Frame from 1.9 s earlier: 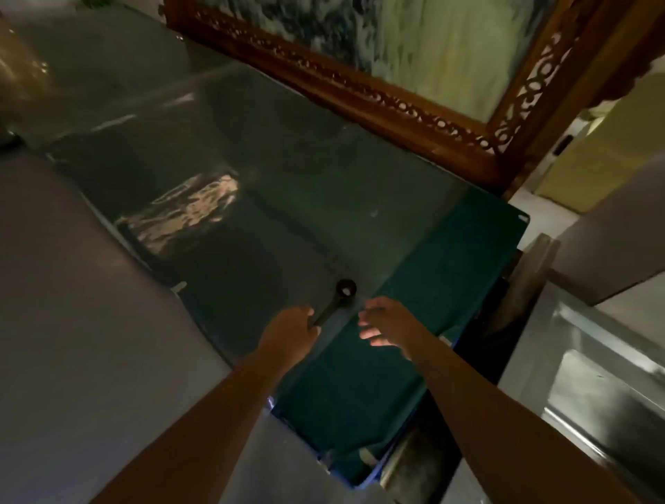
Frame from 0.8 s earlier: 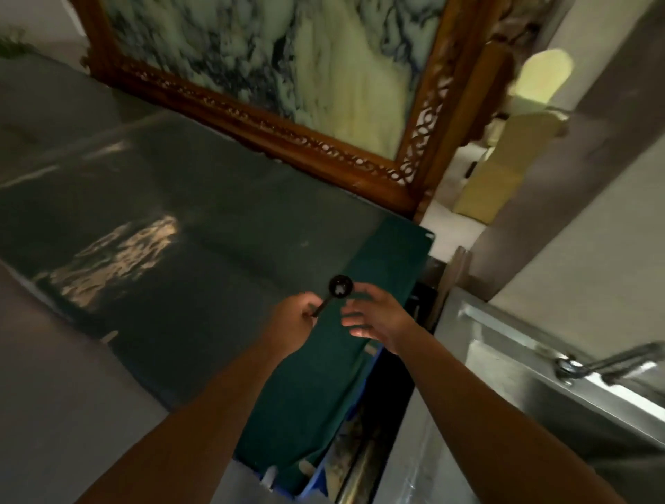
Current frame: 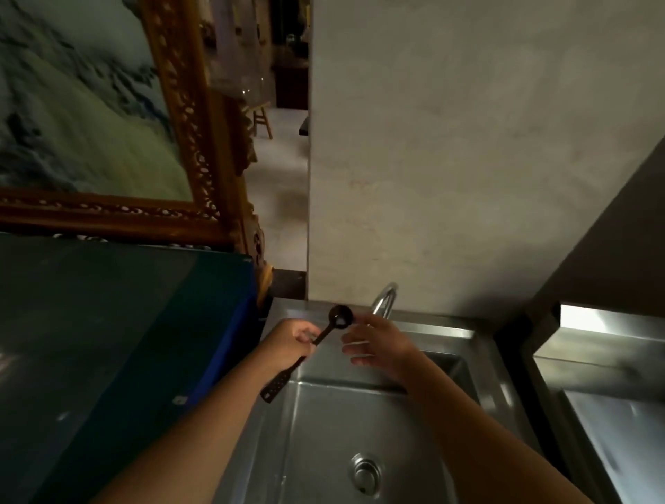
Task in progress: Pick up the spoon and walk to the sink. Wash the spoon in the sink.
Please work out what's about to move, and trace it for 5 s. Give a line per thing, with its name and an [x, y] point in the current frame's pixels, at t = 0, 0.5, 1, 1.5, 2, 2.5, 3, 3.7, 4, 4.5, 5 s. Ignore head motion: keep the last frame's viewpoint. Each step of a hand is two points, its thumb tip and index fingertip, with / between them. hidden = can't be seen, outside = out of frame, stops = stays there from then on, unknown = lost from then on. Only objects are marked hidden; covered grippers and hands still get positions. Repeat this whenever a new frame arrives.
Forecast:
dark long-handled spoon: [310, 349] [338, 364] [348, 385] [341, 377] [344, 374] [343, 382] [349, 360] [350, 375] [348, 382] [353, 383] [350, 374]
left hand: [310, 352]/[322, 338] [342, 365]/[348, 354] [348, 386]/[356, 377] [343, 376]/[350, 367] [347, 372]/[352, 366] [346, 379]/[353, 370] [354, 363]/[353, 358] [361, 356]/[365, 358] [360, 360]/[363, 363] [370, 354]/[372, 361] [361, 357]/[366, 363]
right hand: [353, 329]/[346, 321] [375, 338]/[368, 334] [380, 343]/[375, 345] [370, 312]/[363, 313] [359, 310]/[356, 308] [360, 339]/[357, 348] [365, 342]/[355, 344] [362, 344]/[358, 338] [352, 348]/[350, 345] [366, 329]/[357, 339] [370, 322]/[357, 336]

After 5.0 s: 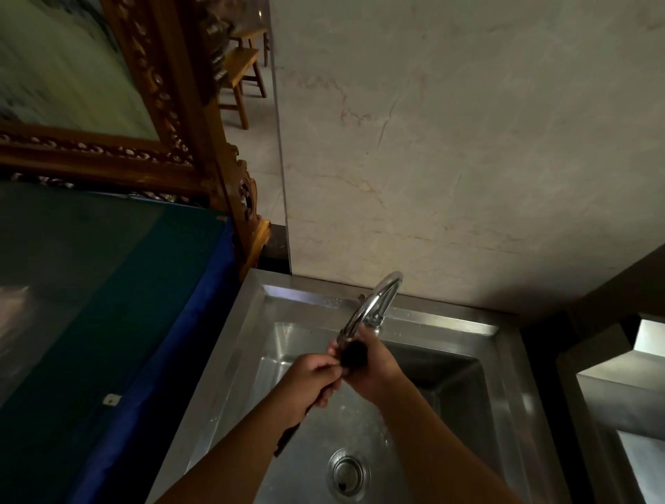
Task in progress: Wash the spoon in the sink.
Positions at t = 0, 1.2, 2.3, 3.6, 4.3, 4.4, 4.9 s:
dark long-handled spoon: [321, 393] [307, 370] [368, 341] [327, 374] [332, 389] [335, 394] [339, 438]
left hand: [339, 370]/[345, 378] [327, 361]/[333, 370] [335, 362]/[343, 363] [327, 370]/[333, 376] [328, 393]/[335, 395] [330, 398]/[337, 398] [327, 436]/[336, 437]
right hand: [357, 322]/[337, 340] [351, 357]/[343, 348] [409, 312]/[398, 316] [354, 315]/[359, 293] [354, 359]/[348, 368] [363, 362]/[352, 372] [388, 412]/[371, 404]

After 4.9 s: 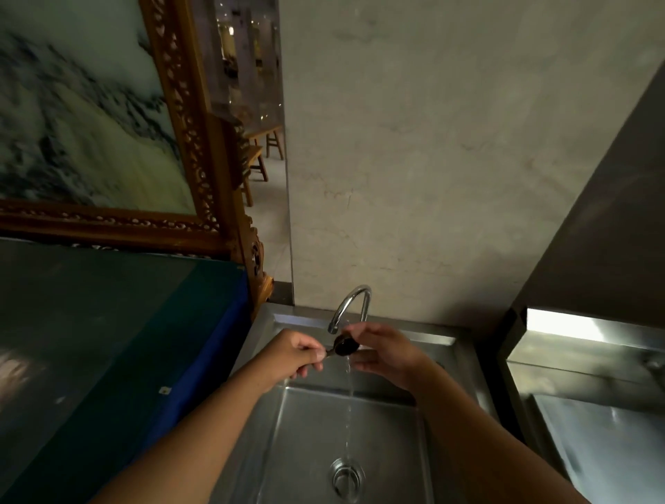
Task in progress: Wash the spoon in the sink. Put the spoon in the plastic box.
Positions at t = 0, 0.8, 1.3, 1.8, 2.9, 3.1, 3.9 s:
dark long-handled spoon: [327, 352] [330, 370] [336, 372] [346, 369] [192, 434] outside hidden
left hand: [321, 354]/[326, 355] [324, 369]/[327, 371] [332, 380]/[340, 371] [338, 352]/[343, 345] [169, 443]/[178, 434] outside unknown
right hand: [352, 334]/[343, 331] [366, 364]/[350, 353] [369, 352]/[355, 343] [352, 363]/[360, 349] [248, 423]/[231, 422] outside unknown

